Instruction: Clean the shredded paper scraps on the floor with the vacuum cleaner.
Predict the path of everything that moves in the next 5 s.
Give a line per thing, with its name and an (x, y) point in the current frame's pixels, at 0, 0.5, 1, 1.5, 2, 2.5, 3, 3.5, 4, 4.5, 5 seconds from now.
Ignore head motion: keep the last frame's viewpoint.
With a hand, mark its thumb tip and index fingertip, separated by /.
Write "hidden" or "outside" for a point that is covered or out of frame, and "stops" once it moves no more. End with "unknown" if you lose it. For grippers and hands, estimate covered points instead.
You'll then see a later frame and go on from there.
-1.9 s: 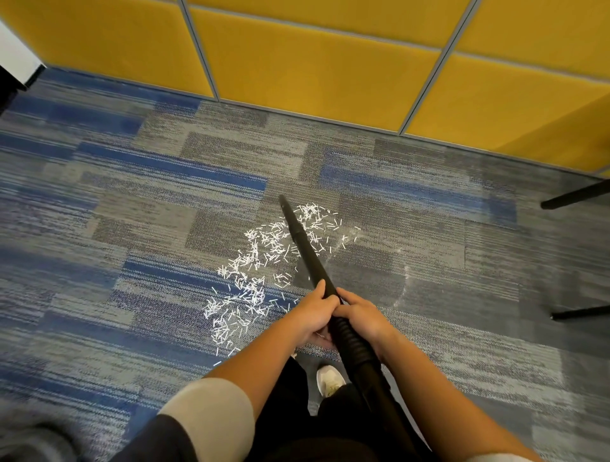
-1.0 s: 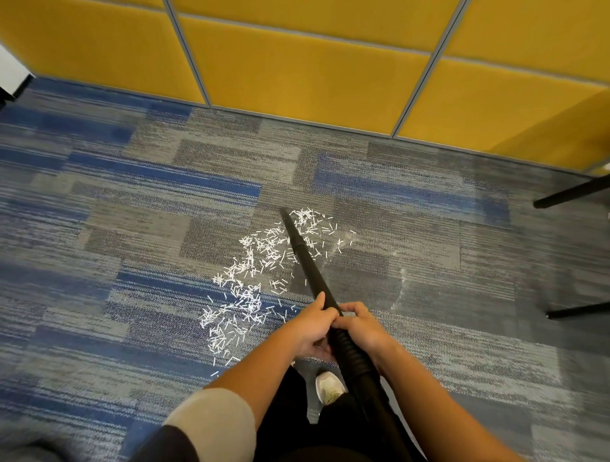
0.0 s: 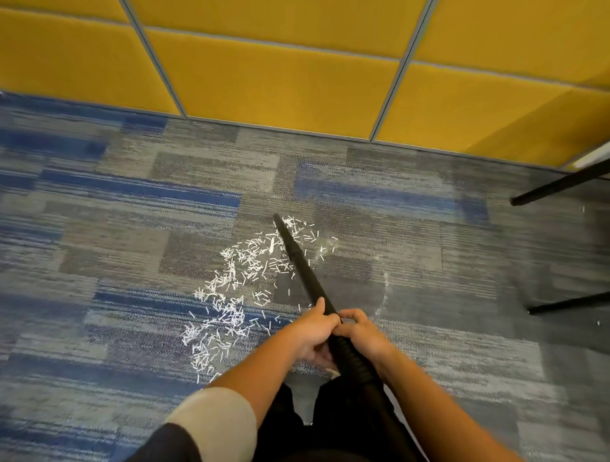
black vacuum cleaner wand: (324, 303) (339, 298) (327, 308) (338, 310) (321, 313) (327, 317) (329, 318) (335, 322) (340, 333) (324, 335) (308, 335)
left hand: (339, 322)/(325, 296) (356, 320)/(338, 293) (346, 328)/(327, 302) (355, 335)/(341, 306) (338, 335)/(323, 306) (343, 341)/(331, 310) (345, 346)/(332, 313) (351, 349)/(339, 316) (355, 363)/(342, 326) (340, 367)/(330, 330) (325, 363)/(312, 327)
right hand: (330, 334)/(333, 319) (347, 328)/(342, 305) (338, 340)/(331, 313) (347, 342)/(343, 316) (327, 344)/(326, 319) (334, 350)/(331, 324) (337, 354)/(334, 326) (341, 356)/(338, 327) (343, 371)/(341, 342) (329, 375)/(326, 345) (315, 372)/(310, 341)

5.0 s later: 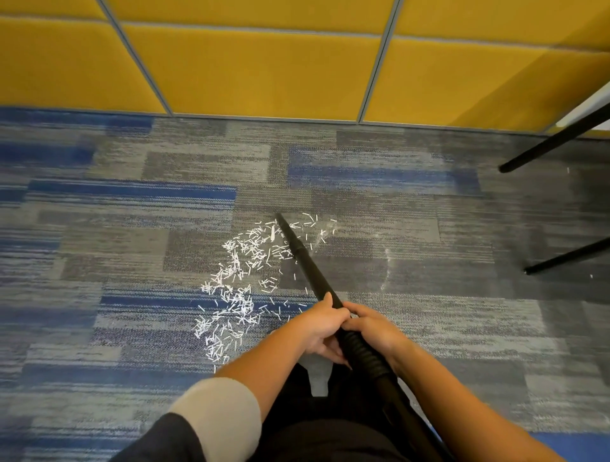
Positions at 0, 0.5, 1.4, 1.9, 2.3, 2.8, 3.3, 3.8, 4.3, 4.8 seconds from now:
black vacuum cleaner wand: (328, 296) (313, 293) (287, 303) (283, 304) (276, 315) (307, 310) (320, 306) (326, 304) (340, 296) (336, 295)
left hand: (348, 318)/(329, 290) (336, 316)/(316, 287) (314, 314)/(285, 296) (311, 318)/(279, 300) (308, 327)/(278, 307) (340, 319)/(306, 304) (355, 313)/(317, 300) (363, 314)/(326, 297) (375, 308)/(340, 290) (370, 305)/(334, 289)
right hand: (339, 327)/(330, 303) (325, 325)/(317, 303) (303, 332)/(291, 310) (300, 332)/(287, 312) (299, 342)/(286, 322) (334, 335)/(317, 317) (349, 330)/(331, 310) (357, 329)/(340, 308) (369, 321)/(352, 301) (365, 320)/(347, 300)

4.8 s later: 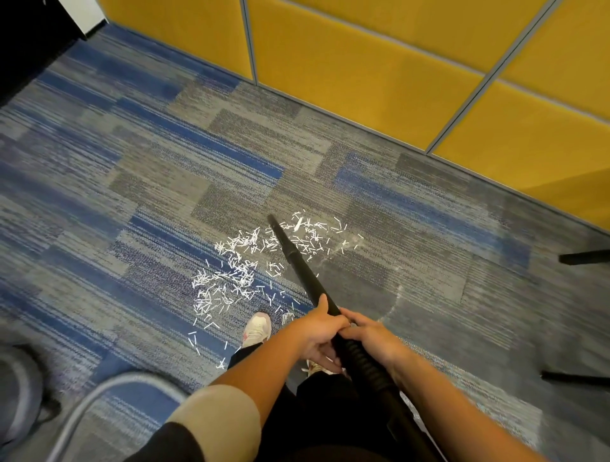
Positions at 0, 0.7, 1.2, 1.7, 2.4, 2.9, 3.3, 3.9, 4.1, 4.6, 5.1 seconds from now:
black vacuum cleaner wand: (322, 299) (336, 294) (339, 294) (326, 287) (329, 308) (327, 323) (337, 328) (339, 344) (336, 344) (326, 336) (318, 328)
left hand: (350, 324)/(324, 293) (362, 324)/(339, 290) (362, 328)/(343, 292) (345, 322)/(331, 286) (337, 348)/(335, 307) (331, 368)/(333, 322) (337, 373)/(341, 330) (339, 393)/(344, 344) (339, 394)/(341, 343) (329, 386)/(330, 335) (324, 377)/(323, 327)
right hand: (337, 335)/(331, 308) (349, 331)/(343, 305) (347, 333)/(346, 306) (329, 325)/(327, 300) (319, 349)/(328, 326) (313, 364)/(327, 340) (323, 370)/(337, 346) (325, 389)/(340, 361) (323, 387)/(337, 360) (312, 378)/(327, 354) (308, 373)/(315, 348)

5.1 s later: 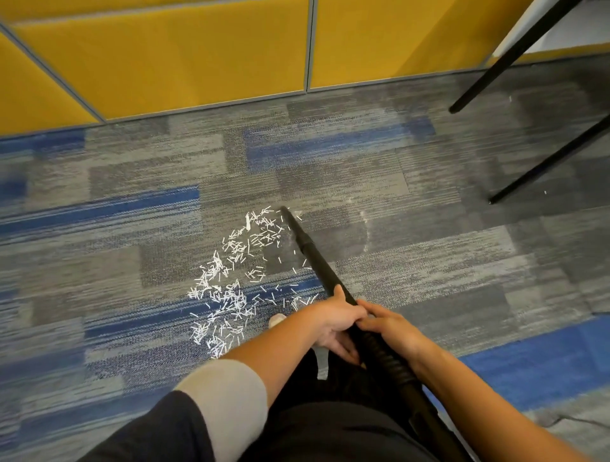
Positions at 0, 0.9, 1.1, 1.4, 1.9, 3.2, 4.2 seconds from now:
black vacuum cleaner wand: (336, 289) (311, 285) (320, 283) (304, 288) (300, 290) (336, 292) (332, 308)
left hand: (369, 319)/(338, 285) (344, 307)/(312, 280) (353, 307)/(322, 279) (338, 308)/(307, 282) (334, 309)/(306, 281) (372, 297)/(339, 279) (364, 307)/(328, 295)
right hand: (356, 326)/(347, 304) (334, 317)/(320, 294) (342, 317)/(331, 294) (328, 320)/(314, 300) (323, 320)/(310, 295) (371, 312)/(355, 302) (367, 323)/(350, 317)

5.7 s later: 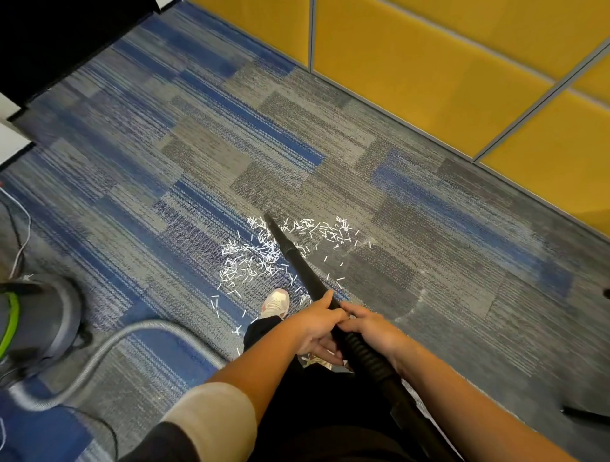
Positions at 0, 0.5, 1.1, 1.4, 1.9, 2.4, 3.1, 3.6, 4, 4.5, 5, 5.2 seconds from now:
black vacuum cleaner wand: (321, 294) (317, 296) (311, 295) (317, 297) (333, 305) (305, 305) (228, 335) (239, 358) (250, 358) (250, 358) (247, 366) (251, 364)
left hand: (346, 319)/(334, 290) (342, 313)/(343, 296) (334, 311)/(337, 296) (343, 314)/(345, 298) (359, 325)/(360, 307) (331, 327)/(334, 309) (246, 366)/(254, 351) (264, 378)/(270, 360) (275, 380)/(280, 356) (272, 379)/(255, 354) (275, 376)/(248, 353) (278, 375)/(249, 353)
right hand: (336, 328)/(328, 302) (332, 327)/(325, 300) (325, 326)/(316, 298) (334, 330)/(323, 303) (349, 338)/(340, 310) (317, 343)/(310, 314) (232, 380)/(239, 347) (249, 396)/(244, 360) (262, 399)/(260, 361) (258, 401)/(259, 369) (261, 403)/(252, 386) (264, 402)/(255, 385)

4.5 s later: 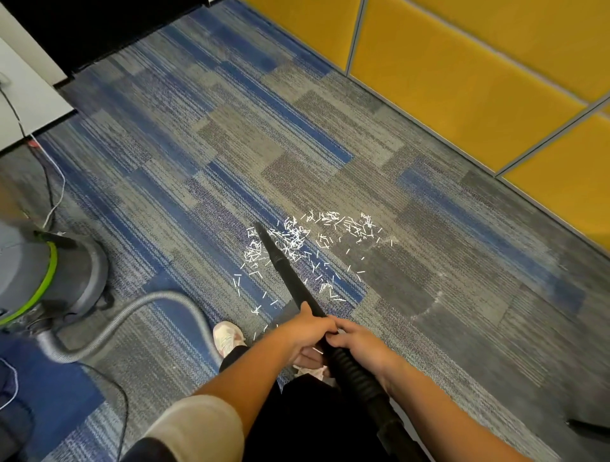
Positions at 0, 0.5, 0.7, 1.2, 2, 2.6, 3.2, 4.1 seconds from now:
black vacuum cleaner wand: (311, 308) (311, 312) (314, 311) (318, 309) (327, 309) (342, 305) (349, 305) (361, 303)
left hand: (334, 326)/(310, 308) (338, 323)/(304, 306) (341, 322)/(306, 306) (348, 324)/(321, 314) (357, 326)/(329, 315) (368, 327)/(352, 299) (368, 320)/(373, 307) (384, 322)/(387, 311)
right hand: (322, 342)/(318, 319) (327, 344)/(318, 328) (330, 343)/(321, 328) (336, 343)/(328, 329) (344, 343)/(334, 329) (356, 341)/(350, 316) (360, 339)/(354, 312) (372, 339)/(370, 321)

